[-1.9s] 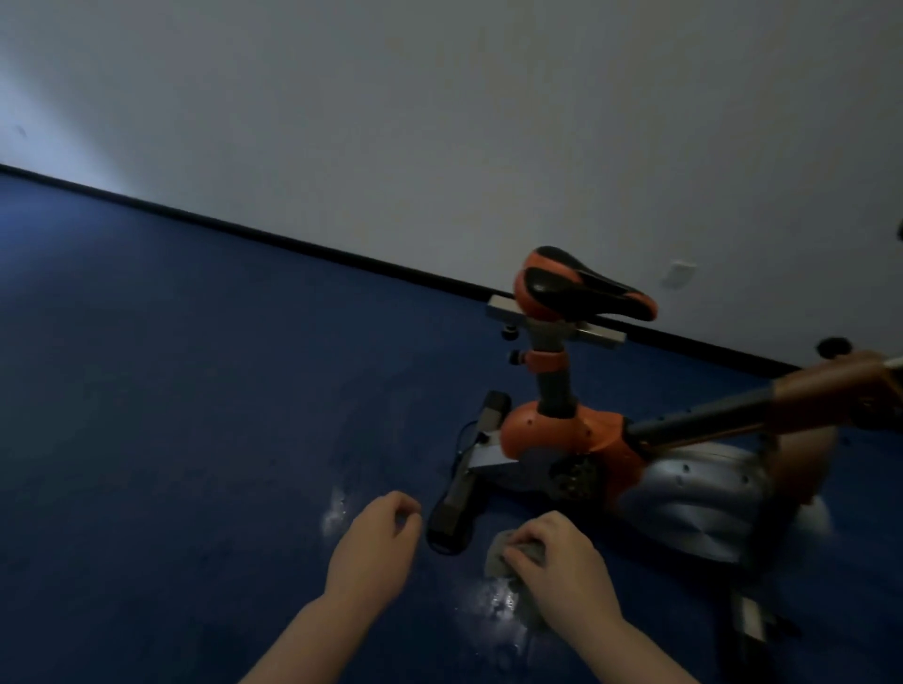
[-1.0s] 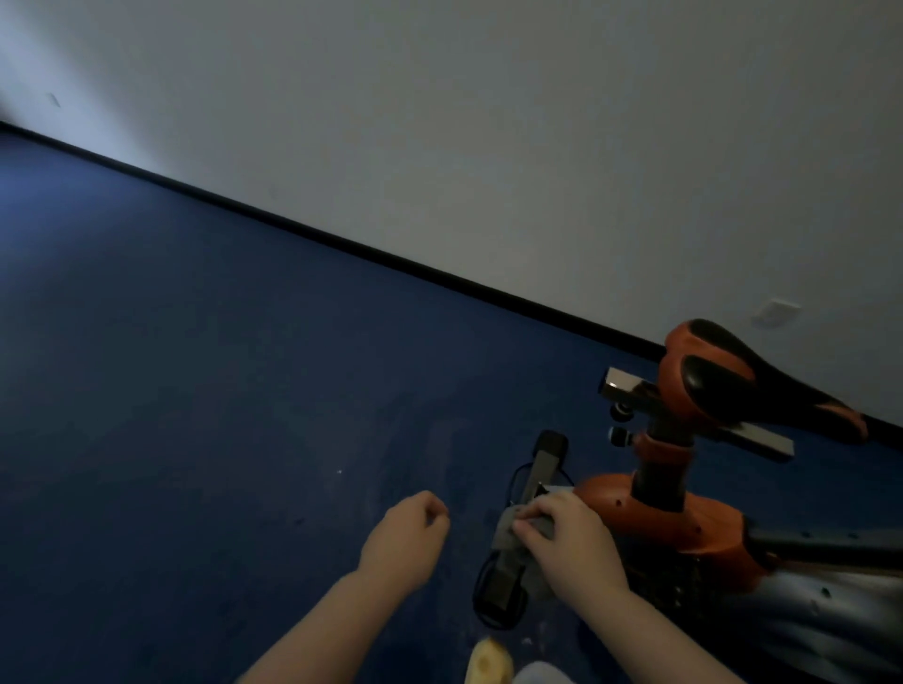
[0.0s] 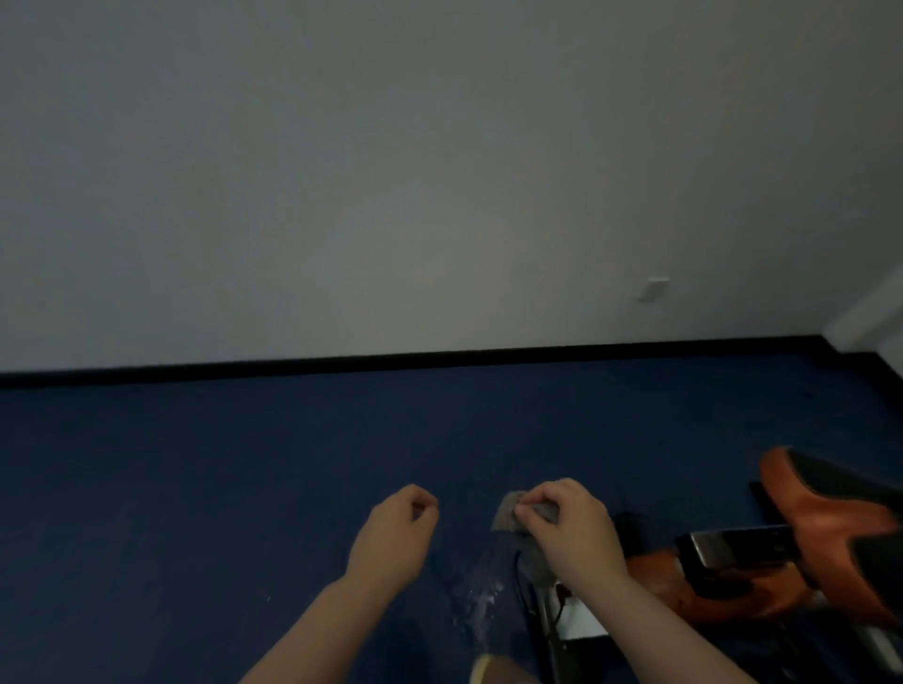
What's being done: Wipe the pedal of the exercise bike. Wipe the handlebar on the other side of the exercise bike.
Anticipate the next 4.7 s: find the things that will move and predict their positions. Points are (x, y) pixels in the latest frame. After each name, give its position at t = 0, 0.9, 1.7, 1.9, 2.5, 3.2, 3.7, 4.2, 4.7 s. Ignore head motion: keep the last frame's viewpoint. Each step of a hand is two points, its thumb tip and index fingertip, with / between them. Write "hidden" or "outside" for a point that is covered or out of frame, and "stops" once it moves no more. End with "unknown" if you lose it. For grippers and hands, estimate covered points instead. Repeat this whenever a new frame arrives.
grey rag: (514, 520) (595, 328) (719, 273) (785, 280) outside outside outside outside outside
left hand: (431, 504)/(440, 505) (562, 309)/(565, 314) (681, 260)/(683, 261) (743, 263)/(744, 265) outside outside outside outside outside
right hand: (516, 508)/(521, 513) (599, 317)/(600, 318) (732, 268)/(733, 267) (794, 274)/(802, 273) outside outside outside outside outside

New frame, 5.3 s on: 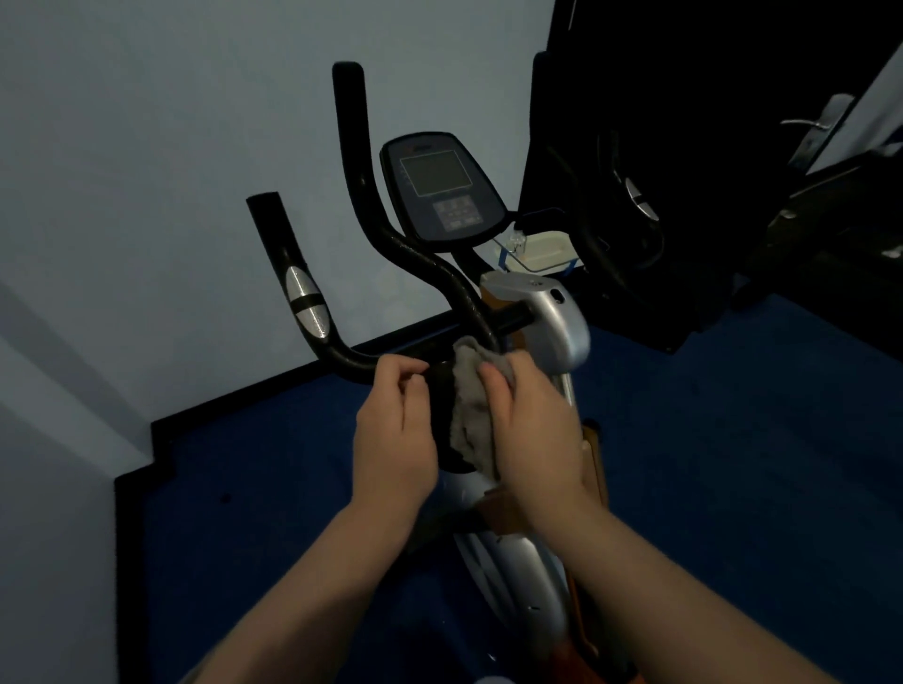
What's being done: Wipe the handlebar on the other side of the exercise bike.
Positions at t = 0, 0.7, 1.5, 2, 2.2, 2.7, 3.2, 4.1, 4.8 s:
grey rag: (471, 405) (466, 400) (417, 386) (509, 307) (485, 334) (494, 349) (476, 317) (407, 251) (382, 238)
left hand: (416, 376)/(432, 374) (414, 377)/(431, 374) (384, 373)/(419, 377) (450, 324)/(455, 317) (441, 330)/(444, 322) (439, 332)/(450, 321) (450, 328)/(441, 326) (448, 334)/(436, 330) (307, 216)/(296, 190)
right hand: (484, 361)/(489, 381) (485, 346)/(495, 366) (431, 383)/(428, 373) (511, 299)/(518, 304) (493, 344)/(491, 331) (493, 365)/(492, 360) (478, 304)/(476, 299) (401, 225)/(402, 223) (383, 231)/(380, 221)

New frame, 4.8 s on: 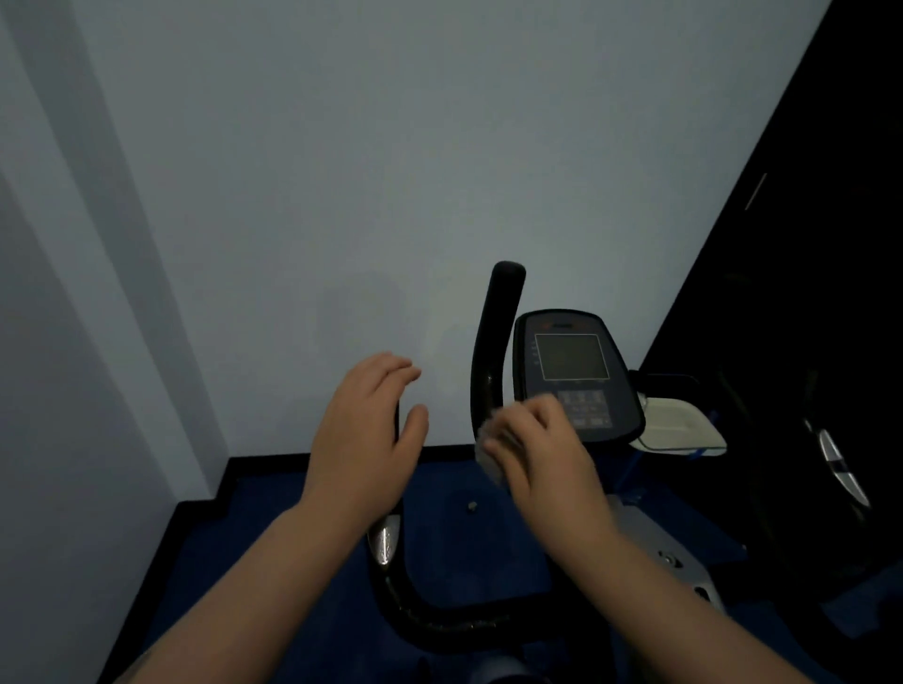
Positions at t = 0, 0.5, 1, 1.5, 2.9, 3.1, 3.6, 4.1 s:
grey rag: (491, 451) (472, 381) (486, 396) (497, 359) (496, 331) (492, 316) (483, 401) (558, 510)
left hand: (418, 403)/(418, 369) (415, 391)/(421, 372) (418, 389)/(426, 380) (414, 388)/(425, 385) (411, 388)/(420, 391) (415, 389)/(422, 394) (425, 397)/(440, 386) (544, 597)/(552, 578)
right hand: (495, 439)/(495, 433) (478, 358)/(478, 356) (488, 382)/(489, 381) (506, 354)/(505, 352) (486, 340)/(483, 320) (486, 316)/(485, 303) (464, 406)/(459, 391) (533, 524)/(524, 504)

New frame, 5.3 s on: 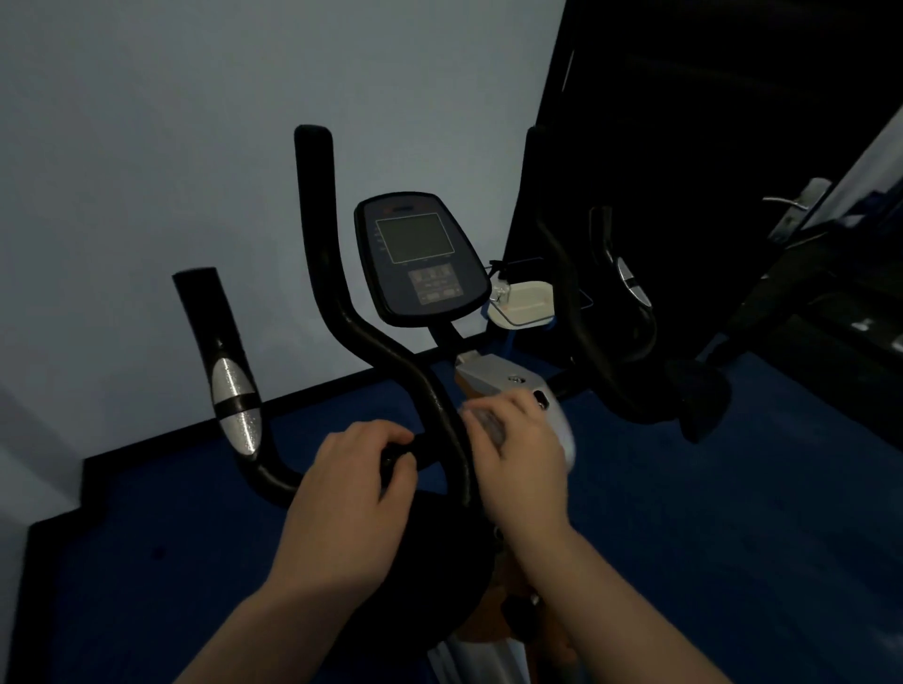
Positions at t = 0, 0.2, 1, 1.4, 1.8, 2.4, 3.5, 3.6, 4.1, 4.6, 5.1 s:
grey rag: (485, 422) (481, 392) (373, 450) (361, 459) (352, 461) (255, 444) (243, 403) (246, 428) (195, 364) (204, 272) (206, 250)
left hand: (411, 446)/(424, 430) (411, 444)/(423, 431) (251, 427)/(269, 401) (267, 422)/(278, 398) (273, 424)/(273, 393) (240, 415)/(265, 372) (227, 378)/(246, 312) (220, 363)/(223, 280) (165, 289)/(217, 255) (133, 276)/(202, 245) (127, 275)/(175, 234)
right hand: (469, 411)/(464, 407) (480, 391)/(477, 391) (400, 463)/(365, 441) (405, 488)/(361, 456) (385, 494)/(366, 454) (233, 465)/(256, 458) (225, 426)/(250, 368) (225, 447)/(256, 385) (184, 340)/(241, 321) (191, 271)/(222, 245) (205, 309)/(197, 270)

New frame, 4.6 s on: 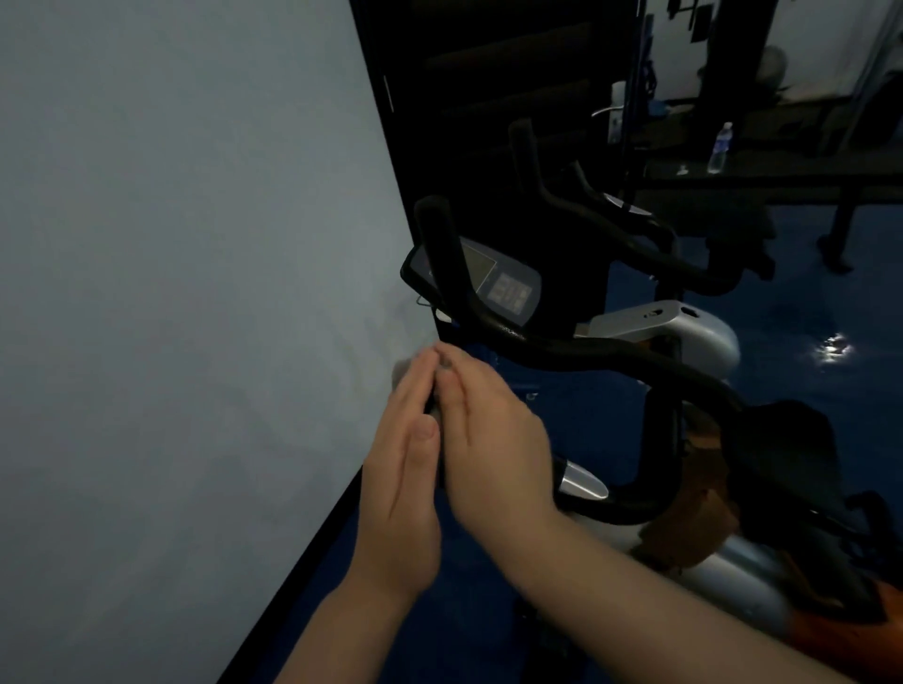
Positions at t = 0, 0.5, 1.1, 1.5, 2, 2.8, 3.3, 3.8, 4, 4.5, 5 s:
grey rag: (439, 378) (416, 361) (504, 438) (562, 489) (612, 466) (582, 462) (614, 456) (652, 449) (663, 427) (681, 420) (655, 430)
left hand: (429, 412)/(433, 352) (392, 426)/(381, 365) (454, 388)/(469, 339) (532, 439)/(537, 414) (540, 429)/(533, 450) (541, 427)/(529, 444) (544, 431)/(532, 447) (543, 429)/(530, 446) stops
right hand: (439, 382)/(426, 346) (456, 413)/(423, 384) (457, 413)/(448, 370) (569, 468)/(551, 443) (625, 495)/(651, 430) (609, 462)/(581, 439) (654, 478)/(638, 440) (659, 468)/(689, 432) (674, 445)/(682, 418) (690, 446)/(656, 441) (661, 451)/(674, 403)

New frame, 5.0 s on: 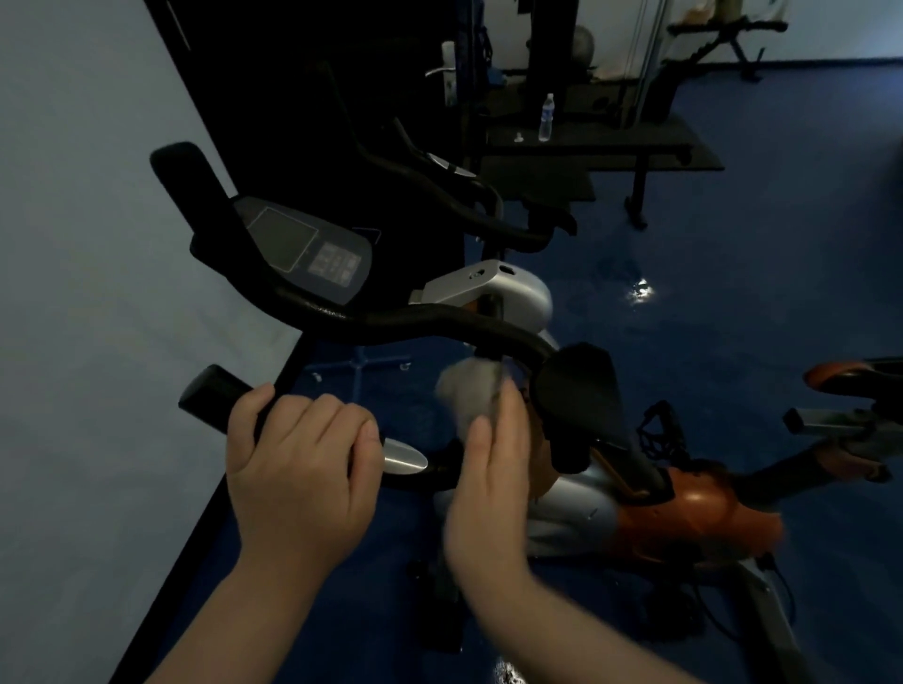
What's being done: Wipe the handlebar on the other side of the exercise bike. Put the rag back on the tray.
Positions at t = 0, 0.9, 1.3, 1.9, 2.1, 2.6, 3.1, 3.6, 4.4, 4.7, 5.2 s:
grey rag: (470, 391) (272, 442) (164, 361) (446, 463) (594, 579) outside outside outside outside outside outside
left hand: (350, 408)/(351, 431) (174, 419)/(196, 355) (167, 448)/(168, 368) (433, 613)/(430, 547) (548, 665)/(548, 598) outside outside outside outside outside (896, 258)/(872, 258)
right hand: (475, 410)/(486, 361) (269, 427)/(256, 365) (185, 379)/(163, 325) (479, 523)/(468, 462) (609, 612)/(601, 557) outside outside outside outside outside outside

